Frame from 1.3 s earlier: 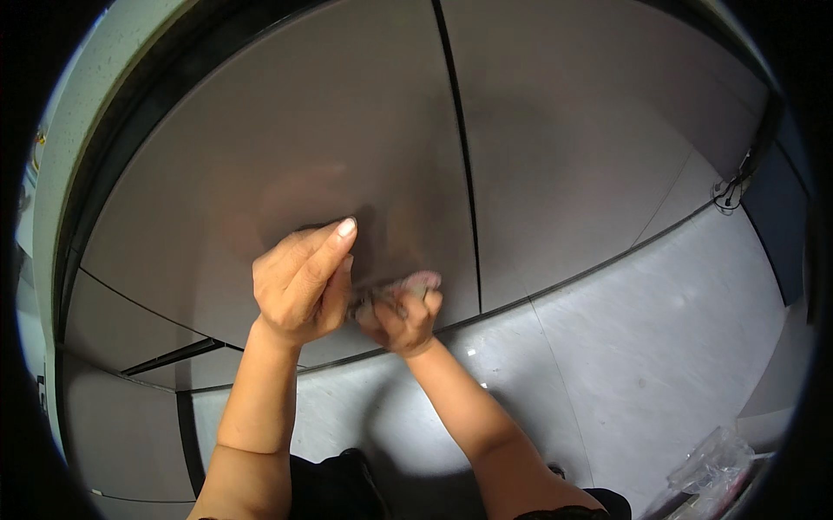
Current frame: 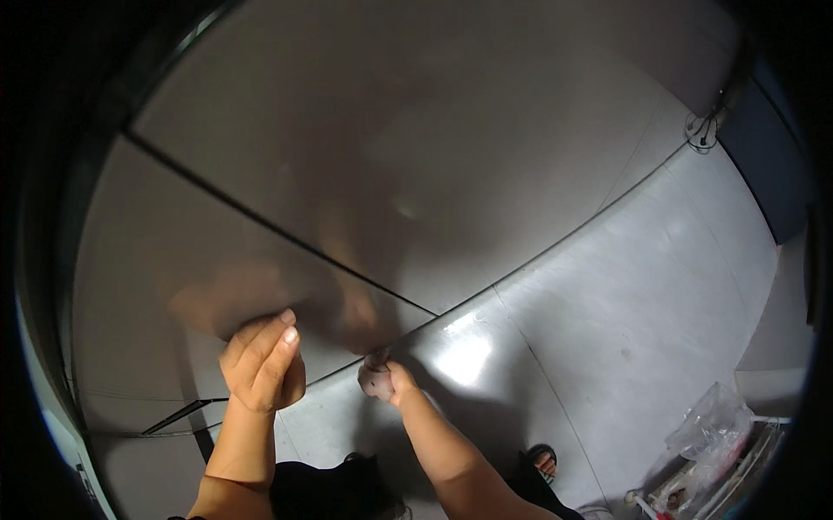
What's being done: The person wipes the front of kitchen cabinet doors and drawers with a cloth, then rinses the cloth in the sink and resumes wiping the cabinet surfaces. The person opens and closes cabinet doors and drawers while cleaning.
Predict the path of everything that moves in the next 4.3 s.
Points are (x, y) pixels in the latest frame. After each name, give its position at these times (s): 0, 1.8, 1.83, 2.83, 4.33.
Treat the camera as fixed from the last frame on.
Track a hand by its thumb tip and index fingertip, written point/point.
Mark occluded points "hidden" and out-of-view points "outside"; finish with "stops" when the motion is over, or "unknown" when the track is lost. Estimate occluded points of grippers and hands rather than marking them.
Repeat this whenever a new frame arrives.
pink and grey cloth: (375, 376) (203, 146) (208, 151) (190, 124) (212, 141)
left hand: (281, 337)/(294, 330) (168, 153)/(196, 172) (173, 151)/(202, 174) (201, 153)/(229, 144) (181, 157)/(202, 165)
right hand: (388, 358)/(375, 357) (218, 170)/(220, 148) (221, 183)/(225, 160) (124, 161)/(141, 158) (231, 101)/(246, 96)

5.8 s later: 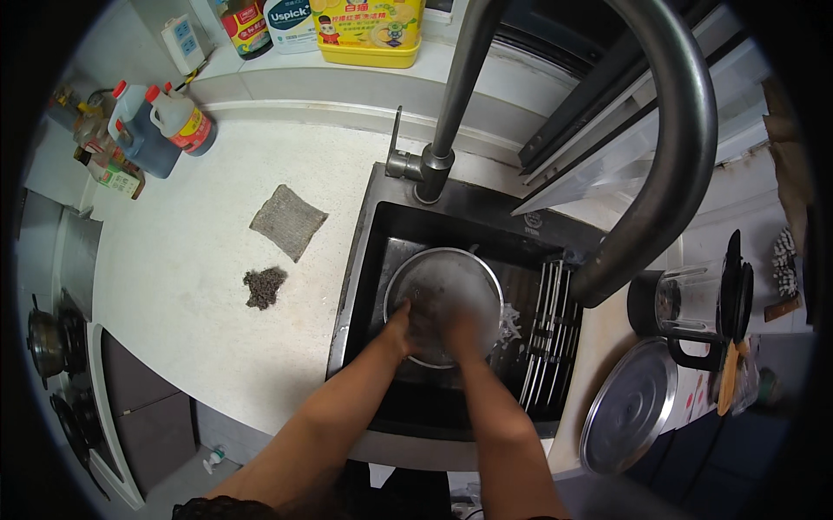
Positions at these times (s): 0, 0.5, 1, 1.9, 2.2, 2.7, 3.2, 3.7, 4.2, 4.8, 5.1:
pink and grey cloth: (427, 320) (428, 325) (428, 316) (450, 359) (445, 365) (447, 358) (451, 363) (456, 371) (450, 358) (452, 364) (441, 361)
left hand: (413, 299)/(420, 312) (423, 308)/(440, 310) (406, 299)/(420, 307) (446, 316)/(464, 332) (461, 352)/(464, 352) (453, 397)/(450, 385) (455, 397)/(462, 381) (459, 404)/(451, 393) (455, 381)/(440, 370) (456, 380)/(451, 371) (432, 328)/(437, 322)
right hand: (434, 321)/(442, 308) (420, 330)/(428, 331) (439, 325)/(442, 308) (471, 323)/(462, 308) (466, 316)/(454, 312) (451, 325)/(445, 313) (448, 338)/(444, 308) (470, 310)/(459, 341) (463, 310)/(452, 342) (464, 325)/(466, 339) (470, 373)/(487, 358)

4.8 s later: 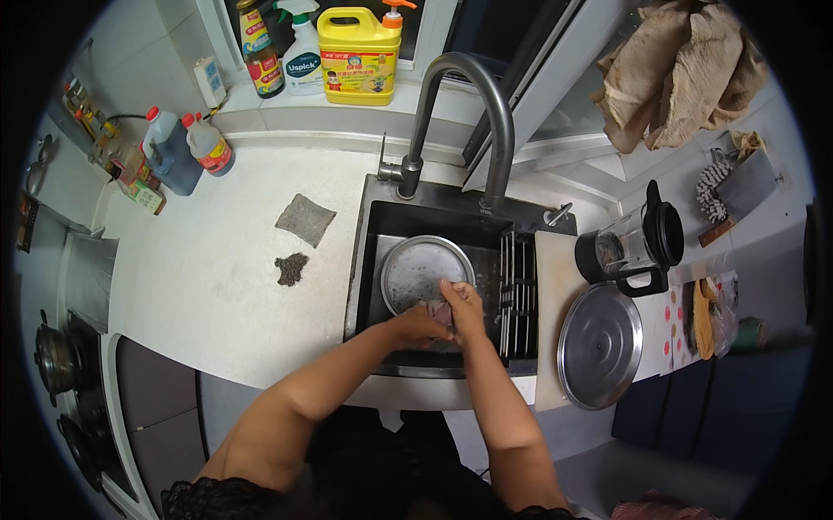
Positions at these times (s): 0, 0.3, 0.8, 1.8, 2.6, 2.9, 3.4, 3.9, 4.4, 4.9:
pink and grey cloth: (441, 316) (432, 314) (452, 296) (453, 451) (456, 372) (445, 378) (460, 375) (475, 389) (552, 381) (591, 369)
left hand: (445, 328)/(441, 326) (423, 286)/(426, 287) (446, 299)/(453, 271) (490, 441)/(509, 443) (402, 384)/(413, 387) (394, 375)/(403, 378) (387, 373)/(395, 376) (412, 382)/(423, 389) (455, 371)/(470, 379) (455, 370)/(469, 377)
right hand: (446, 283)/(449, 294) (456, 322)/(467, 309) (463, 327)/(462, 321) (495, 443)/(483, 425) (429, 363)/(456, 363) (433, 367)/(458, 369) (435, 366)/(443, 364) (459, 380)/(471, 385) (550, 375)/(561, 378) (596, 366)/(605, 367)

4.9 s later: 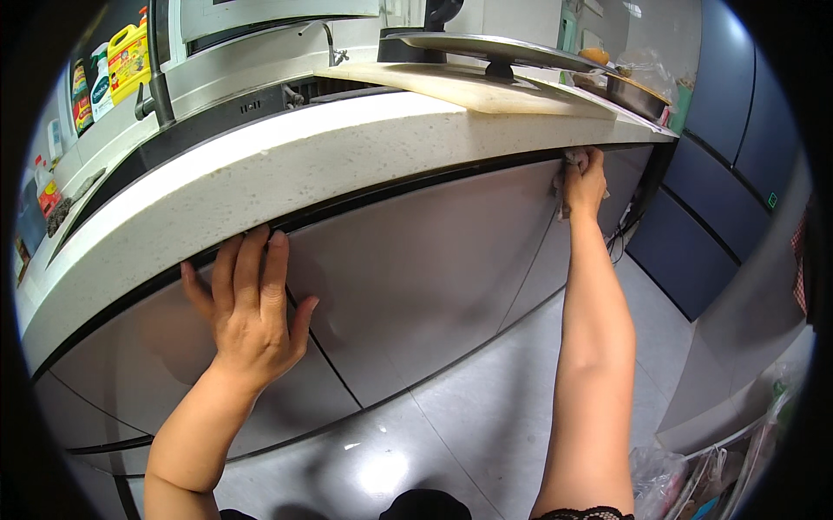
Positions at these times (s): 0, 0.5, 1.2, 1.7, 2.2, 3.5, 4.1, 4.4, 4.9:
pink and grey cloth: (574, 175) (391, 237) (431, 231) (374, 233) (578, 196) (444, 230) (430, 213) (524, 198) (493, 218)
left hand: (298, 300)/(280, 235) (296, 299)/(279, 232) (294, 301)/(280, 230) (289, 300)/(278, 233) (289, 301)/(279, 231) (287, 300)/(277, 231) (291, 306)/(281, 231) (291, 308)/(288, 232) (274, 307)/(276, 234)
right hand: (571, 159)/(583, 150) (361, 251)/(366, 209) (428, 218)/(431, 188) (332, 242)/(329, 198) (594, 174)/(593, 175) (412, 241)/(413, 203) (389, 229)/(392, 187) (495, 183)/(543, 171) (458, 221)/(484, 179)

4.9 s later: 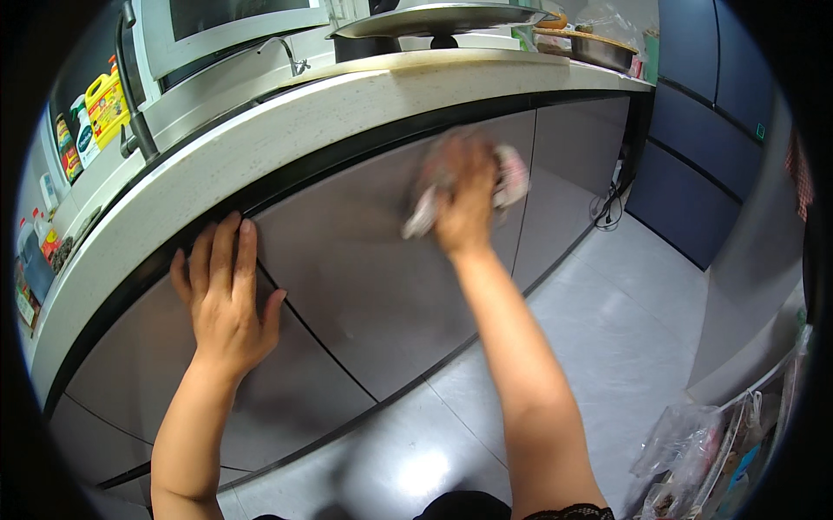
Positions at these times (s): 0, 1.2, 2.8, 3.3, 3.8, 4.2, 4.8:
pink and grey cloth: (466, 182) (350, 241) (533, 186) (539, 152) (443, 283) (540, 165) (319, 306)
grey-brown cabinet door with black trim: (406, 266) (406, 266) (482, 321) (482, 312) (437, 369) (467, 321) (448, 270)
left hand: (265, 296)/(252, 220) (274, 293)/(254, 219) (470, 397)/(430, 312) (467, 395)/(428, 309) (421, 375)/(389, 296) (408, 374)/(384, 292) (319, 323)/(315, 263)
right hand: (433, 192)/(449, 145) (323, 228)/(310, 194) (513, 164)/(500, 131) (507, 118)/(516, 107) (413, 310)/(449, 239) (515, 117)/(507, 109) (324, 325)/(346, 247)

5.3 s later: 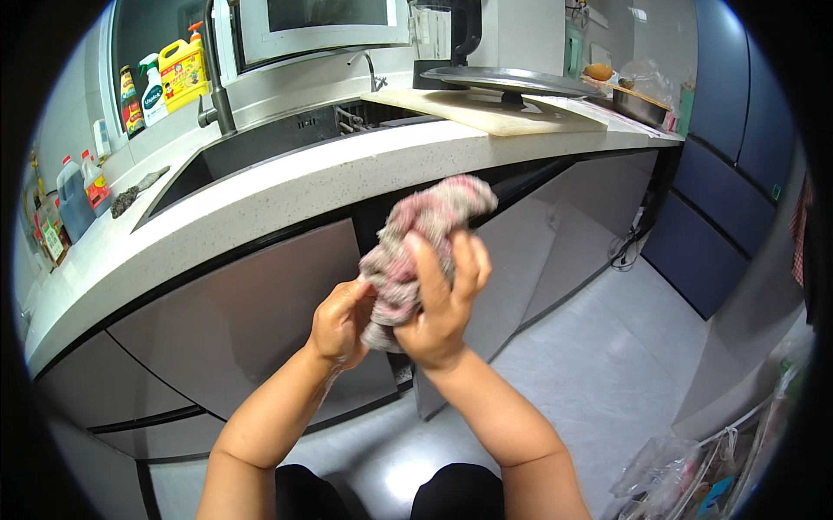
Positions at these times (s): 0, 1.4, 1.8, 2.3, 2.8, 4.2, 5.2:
pink and grey cloth: (414, 253) (480, 347) (447, 348) (445, 429) (470, 341) (462, 347) (489, 337)
grey-brown cabinet door with black trim: (488, 279) (467, 297) (446, 326) (429, 372) (426, 369) (461, 294) (467, 281)
left hand: (356, 274)/(398, 269) (420, 302)/(457, 297) (400, 257)/(465, 293) (417, 271)/(486, 299) (416, 267)/(476, 295) (385, 277)/(387, 264) (383, 270)/(372, 275)
right hand: (388, 286)/(405, 250) (466, 323)/(475, 293) (425, 350)/(475, 337) (440, 420)/(472, 406) (464, 324)/(516, 295) (447, 355)/(464, 336) (491, 324)/(494, 317)

